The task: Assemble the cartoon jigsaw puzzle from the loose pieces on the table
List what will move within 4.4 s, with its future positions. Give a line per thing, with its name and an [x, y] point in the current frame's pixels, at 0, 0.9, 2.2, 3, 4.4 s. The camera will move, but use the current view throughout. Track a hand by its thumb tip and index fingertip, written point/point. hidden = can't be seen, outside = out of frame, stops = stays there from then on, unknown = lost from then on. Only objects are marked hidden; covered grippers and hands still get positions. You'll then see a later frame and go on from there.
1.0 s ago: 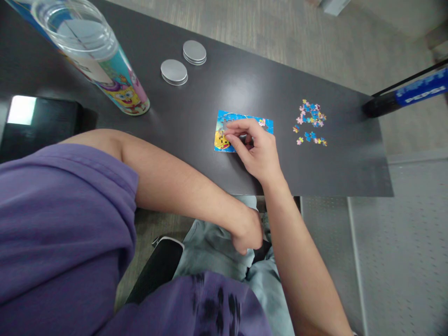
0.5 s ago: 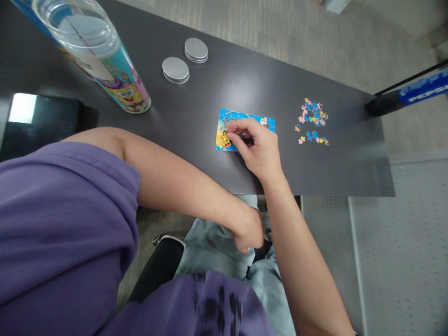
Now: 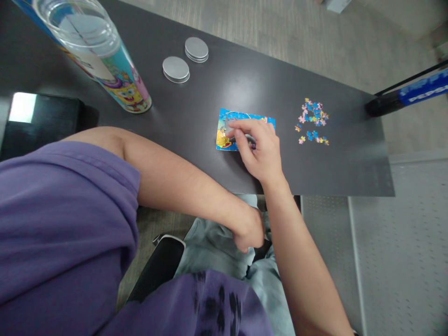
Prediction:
left hand: [243, 249]/[239, 243] [244, 249]/[239, 242] [243, 245]/[240, 235] [244, 240]/[253, 237] [239, 244]/[231, 233]
right hand: [233, 132]/[224, 128] [243, 130]/[231, 127] [310, 276]/[311, 283] unknown

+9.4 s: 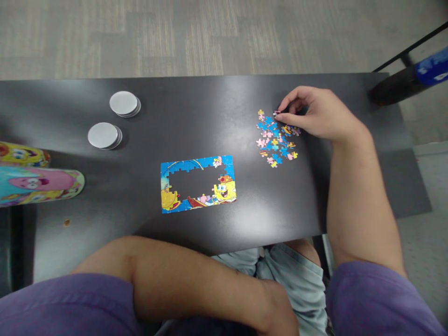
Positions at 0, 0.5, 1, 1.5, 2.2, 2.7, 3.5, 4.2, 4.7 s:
dark red and white puzzle piece: [277, 113] [280, 116] [221, 154] [213, 170] [214, 170] [217, 171] [217, 171] [217, 171] hidden
yellow and pink puzzle piece: [261, 115] [261, 115] [261, 115] [261, 115] [261, 115] [261, 115] [261, 115] [261, 113] [206, 177]
left hand: [270, 335]/outside outside outside outside outside outside [272, 325]/outside outside/[281, 335] outside
right hand: [270, 121]/[277, 113] [272, 123]/[280, 115] [221, 159]/[230, 156] [218, 171]/[218, 174] [216, 169]/[219, 170] [227, 134]/[237, 131] [259, 120]/[261, 109] [250, 121]/[259, 107] [205, 187]/[203, 178]

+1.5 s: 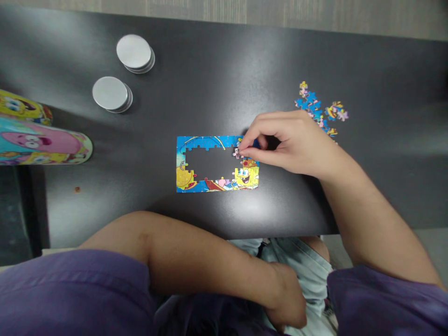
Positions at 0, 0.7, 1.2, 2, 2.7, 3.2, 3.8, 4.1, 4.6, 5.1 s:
yellow and pink puzzle piece: [303, 88] [303, 88] [303, 88] [303, 88] [306, 85] [232, 158] [220, 174] stops
left hand: [278, 325]/[277, 316] [278, 324]/[273, 315] [276, 326]/[270, 316] [271, 303]/[282, 316] [273, 317]/[277, 311] [276, 322]/[268, 316] [277, 317]/[268, 317] [279, 316]/[268, 321] [278, 315]/[268, 321] [278, 313]/[272, 325]
right hand: [242, 153]/[242, 156] [240, 150]/[243, 152] [269, 106]/[275, 105] [296, 96]/[301, 82] [290, 94]/[303, 77] [228, 170]/[227, 159] [228, 170]/[213, 178] [229, 173]/[211, 183] [227, 177]/[210, 182] [227, 170]/[211, 175]

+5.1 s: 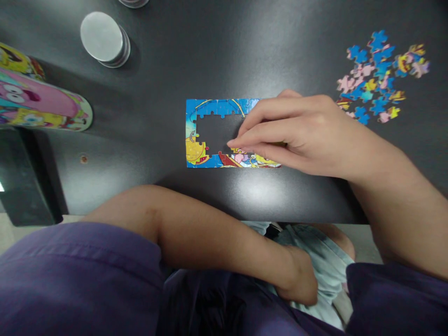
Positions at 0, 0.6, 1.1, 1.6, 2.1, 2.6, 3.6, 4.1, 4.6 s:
yellow and pink puzzle piece: [236, 150] [237, 149] [247, 149] [255, 148] [256, 149] [254, 151] [255, 155] [256, 159] [256, 153]
right hand: [246, 142]/[225, 150] [250, 138]/[227, 153] [261, 142]/[236, 151] [267, 136]/[237, 148] [259, 145]/[257, 145] [261, 143]/[258, 146] [264, 152]/[264, 161] [263, 152]/[255, 163] [261, 151]/[260, 148]

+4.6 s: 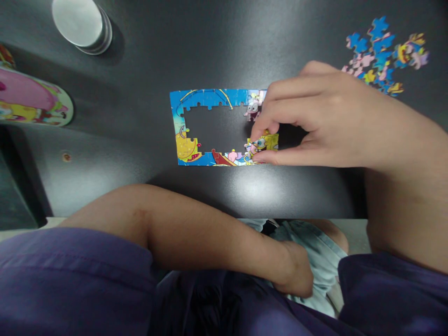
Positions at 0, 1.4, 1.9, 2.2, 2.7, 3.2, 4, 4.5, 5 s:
yellow and pink puzzle piece: [252, 148] [252, 156] [250, 154] [247, 152] [242, 152] [230, 148] [230, 146] [231, 151] [231, 141]
right hand: [257, 146]/[256, 143] [260, 147]/[251, 156] [252, 148]/[248, 153] [253, 147]/[250, 149] [252, 143]/[248, 148] [237, 138]/[237, 146] [234, 144]/[235, 136] [236, 145]/[241, 148] [236, 137]/[233, 135]

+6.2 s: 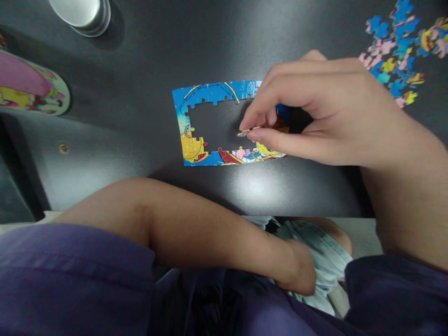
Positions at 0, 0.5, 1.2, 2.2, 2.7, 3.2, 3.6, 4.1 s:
yellow and pink puzzle piece: [246, 132] [239, 138] [249, 142] [251, 139] stops
left hand: [283, 271]/[277, 290] [285, 273]/[283, 290] [285, 274]/[282, 291] [288, 274]/[283, 290] [285, 273]/[282, 290] [291, 272]/[284, 290] [292, 273]/[282, 290] [285, 274]/[281, 290]
right hand: [253, 123]/[245, 131] [260, 120]/[244, 135] [261, 125]/[251, 136] [245, 139]/[248, 123] [249, 145]/[246, 129] [249, 142]/[246, 125] [250, 142]/[251, 129] [255, 135]/[257, 135]

